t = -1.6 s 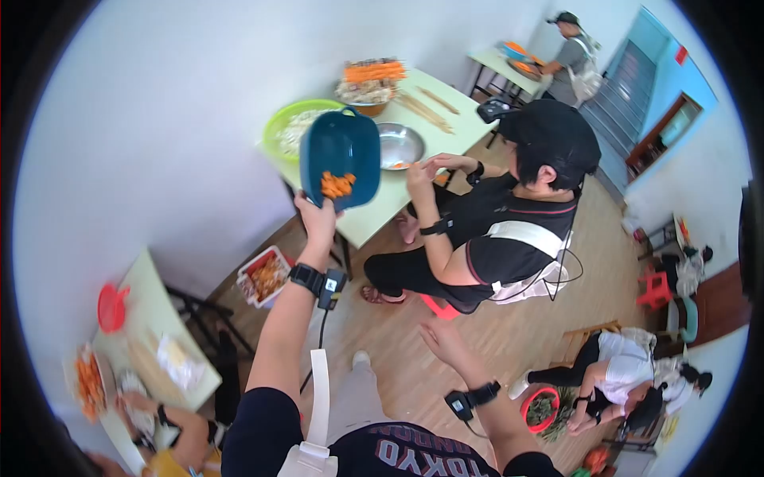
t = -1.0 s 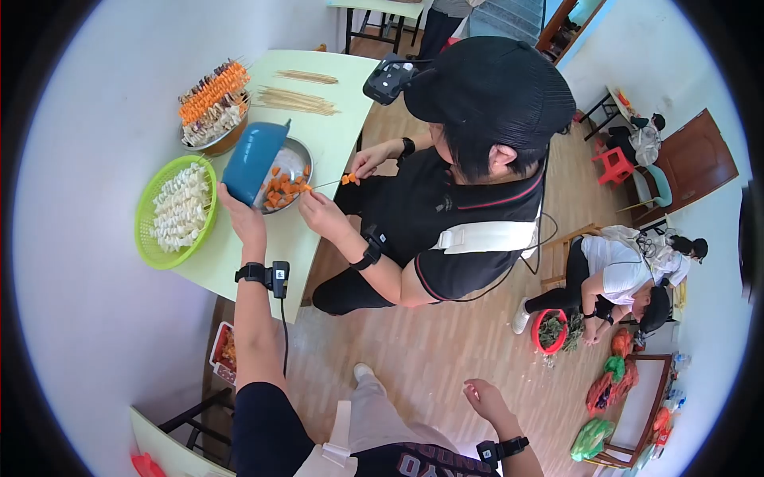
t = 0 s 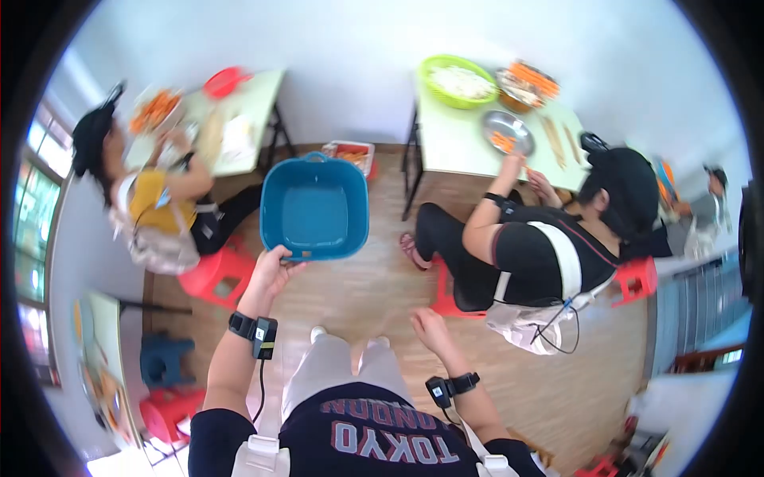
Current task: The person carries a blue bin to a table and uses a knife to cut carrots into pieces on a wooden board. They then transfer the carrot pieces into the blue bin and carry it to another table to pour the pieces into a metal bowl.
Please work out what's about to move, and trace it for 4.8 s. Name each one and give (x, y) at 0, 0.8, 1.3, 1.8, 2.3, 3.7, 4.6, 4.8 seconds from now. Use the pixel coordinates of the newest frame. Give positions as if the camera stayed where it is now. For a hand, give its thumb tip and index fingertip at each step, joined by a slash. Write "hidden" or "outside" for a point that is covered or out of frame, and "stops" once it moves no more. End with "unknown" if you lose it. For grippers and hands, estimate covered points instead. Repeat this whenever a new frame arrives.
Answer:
blue plastic bin: (314, 207) (162, 434) (91, 343) (115, 436) (112, 433) (107, 429) stops
steel cleaver: hidden (107, 393) (107, 393) (107, 393) (112, 393) (109, 409) stops
carrot chunk: hidden (116, 424) (116, 424) (116, 424) (116, 424) (109, 410) stops
left hand: (291, 251)/(296, 243) (178, 459)/(176, 453) (131, 436)/(133, 432) (122, 446)/(122, 446) (118, 441)/(122, 438) (111, 415)/(109, 414) stops
right hand: (413, 319)/(414, 314) (169, 429)/(172, 425) (99, 345)/(100, 346) (100, 408)/(102, 406) (111, 392)/(105, 385) (105, 404)/(103, 402) stops

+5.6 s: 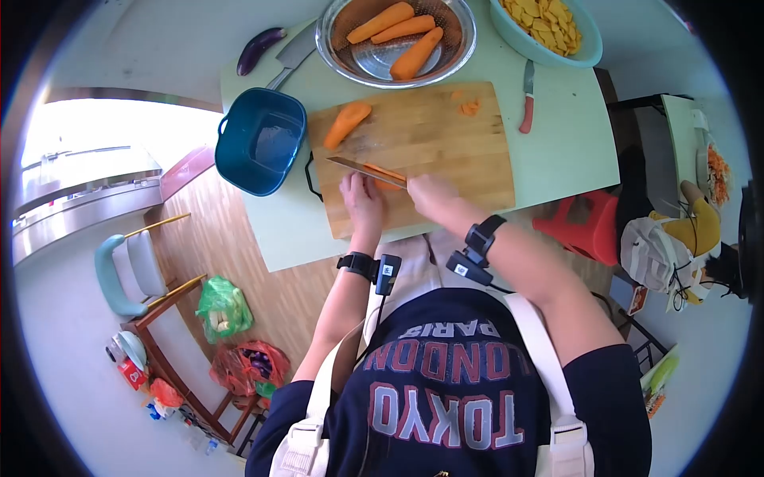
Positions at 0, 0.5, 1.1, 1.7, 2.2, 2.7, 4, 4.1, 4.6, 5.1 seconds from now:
steel cleaver: (374, 173) (396, 178) (390, 185) (360, 170) (385, 169) (385, 186) (396, 187) (396, 188) (432, 162) (460, 167)
left hand: (370, 178)/(367, 175) (366, 181)/(365, 177) (367, 182)/(366, 174) (368, 183)/(367, 176) (368, 184)/(368, 177) (363, 187)/(361, 176) (381, 137)/(371, 144) (381, 136)/(371, 142) (361, 162)/(358, 149) (387, 175)/(387, 155)
right hand: (419, 193)/(415, 192) (434, 199)/(436, 198) (436, 207)/(437, 203) (405, 185)/(404, 186) (423, 195)/(430, 191) (436, 213)/(436, 205) (430, 205)/(431, 201) (428, 200)/(431, 199) (453, 188)/(466, 198) (479, 199)/(487, 213)

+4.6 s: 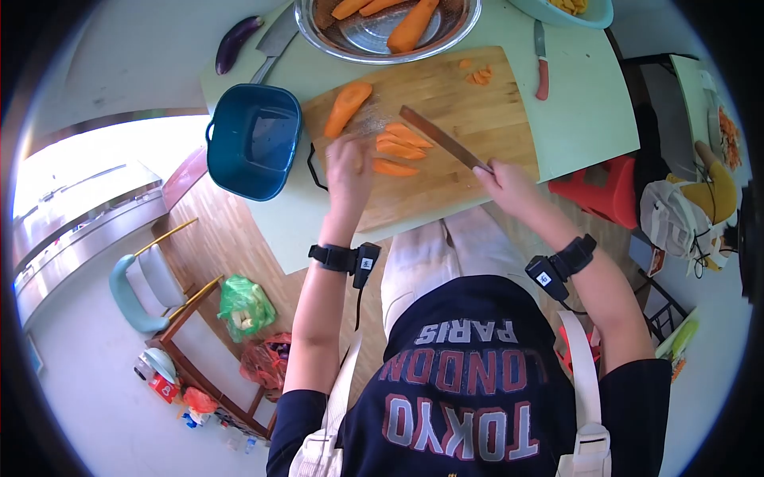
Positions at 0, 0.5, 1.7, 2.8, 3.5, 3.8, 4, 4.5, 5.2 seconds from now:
steel cleaver: (448, 142) (477, 145) (496, 146) (481, 138) (471, 133) (470, 161) (468, 158) (471, 160) (467, 144)
carrot strip: (408, 135) (411, 132) (449, 106) (413, 126) stops
carrot strip: (401, 149) (412, 143) (460, 132) (459, 134) (452, 140) (455, 138) (455, 137) (453, 141) (442, 148)
left hand: (367, 151)/(363, 137) (398, 160)/(395, 138) (452, 126)/(450, 114) (451, 145)/(450, 143) (447, 148)/(449, 145) (449, 148)/(450, 138) (450, 148)/(450, 139) (448, 155)/(448, 150) (439, 152)/(439, 149)
right hand: (474, 170)/(488, 179) (502, 179)/(512, 192) (518, 185)/(523, 190) (508, 181)/(512, 178) (498, 175)/(501, 171) (503, 210)/(506, 204) (500, 204)/(503, 200) (507, 199)/(509, 193) (494, 181)/(497, 182)

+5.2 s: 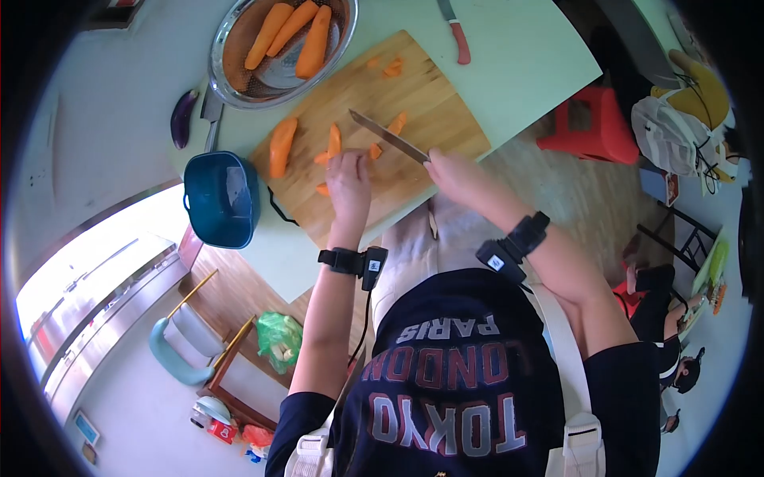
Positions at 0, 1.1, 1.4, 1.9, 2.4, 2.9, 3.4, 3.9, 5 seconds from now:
steel cleaver: (394, 140) (387, 150) (379, 108) (372, 104) (372, 104) (372, 104) (372, 104) (369, 103) (414, 145)
carrot strip: (334, 141) (334, 141) (334, 141) (334, 141) (334, 141) (334, 141) (334, 141) (332, 148) (372, 137)
left hand: (367, 159)/(366, 155) (372, 160)/(369, 158) (371, 169)/(366, 165) (360, 180)/(356, 172) (360, 173)/(356, 165) (357, 170)/(354, 162) (353, 180)/(349, 173) (339, 159)/(327, 150) (375, 153)/(367, 149)
right hand: (429, 167)/(435, 167) (429, 176)/(435, 170) (414, 118)/(412, 103) (496, 113)/(498, 112) (537, 162)/(537, 164) (551, 183)/(537, 192) (533, 192)/(524, 187) (440, 110)/(426, 98) (462, 185)/(466, 166)

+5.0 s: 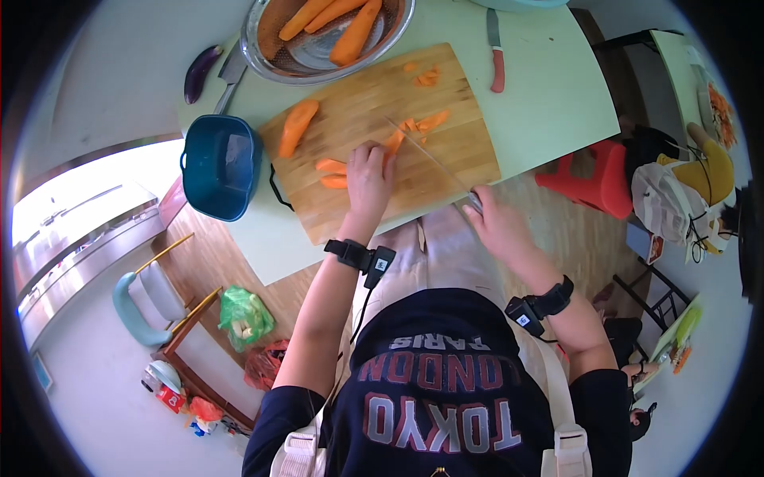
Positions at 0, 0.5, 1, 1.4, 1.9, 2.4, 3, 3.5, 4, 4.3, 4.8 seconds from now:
steel cleaver: (434, 160) (413, 148) (419, 165) (412, 142) (414, 169) (417, 149) (408, 179) (393, 169) (412, 164) (421, 184) (419, 161)
carrot strip: (332, 166) (332, 166) (332, 166) (332, 166) (332, 166) (332, 166) (332, 166) (332, 166) (345, 175) (342, 170) (384, 147)
left hand: (393, 158)/(385, 152) (386, 159)/(385, 157) (384, 164)/(391, 146) (386, 159)/(387, 155) (386, 162)/(386, 156) (385, 163)/(385, 159) (382, 169)/(380, 159) (381, 169)/(380, 164) (335, 169)/(337, 158) (328, 171)/(328, 161) (381, 155)/(377, 151)
right hand: (471, 210)/(478, 192) (452, 186)/(460, 178) (459, 208)/(469, 200) (450, 180)/(456, 174) (460, 214)/(457, 193) (453, 190)/(457, 185) (451, 219)/(457, 208) (436, 204)/(441, 196) (448, 203)/(457, 196) (460, 220)/(464, 209) (463, 203)/(466, 193)

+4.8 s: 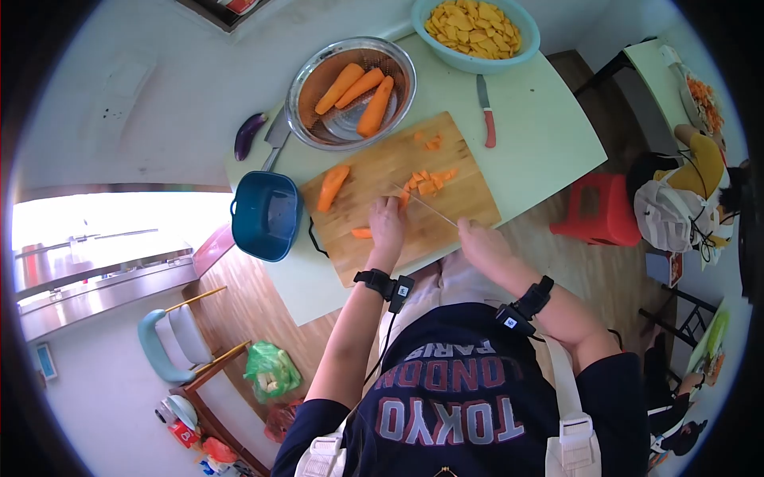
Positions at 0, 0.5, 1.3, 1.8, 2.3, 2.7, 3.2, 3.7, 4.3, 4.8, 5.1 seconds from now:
steel cleaver: (430, 207) (409, 199) (416, 212) (402, 201) (412, 217) (389, 203) (416, 210) (397, 214) (398, 224) (402, 225) (386, 233)
carrot chunk: (362, 233) (362, 233) (362, 233) (362, 233) (362, 233) (362, 233) (362, 233) (362, 233) (373, 231) (381, 227) (382, 228)
left hand: (401, 206)/(398, 203) (401, 207)/(400, 204) (398, 208)/(398, 203) (398, 208)/(398, 204) (395, 214)/(394, 211) (395, 212)/(394, 207) (390, 219)/(390, 215) (394, 220)/(392, 217) (362, 237)/(360, 226) (370, 231)/(366, 226) (370, 232)/(367, 231)
right hand: (467, 238)/(469, 230) (448, 222)/(449, 219) (458, 240)/(460, 235) (435, 217)/(438, 215) (450, 237)/(452, 234) (426, 222)/(428, 221) (437, 227)/(444, 228) (430, 238)/(430, 239) (427, 241)/(435, 243) (433, 241)/(442, 241) (430, 251)/(429, 244)

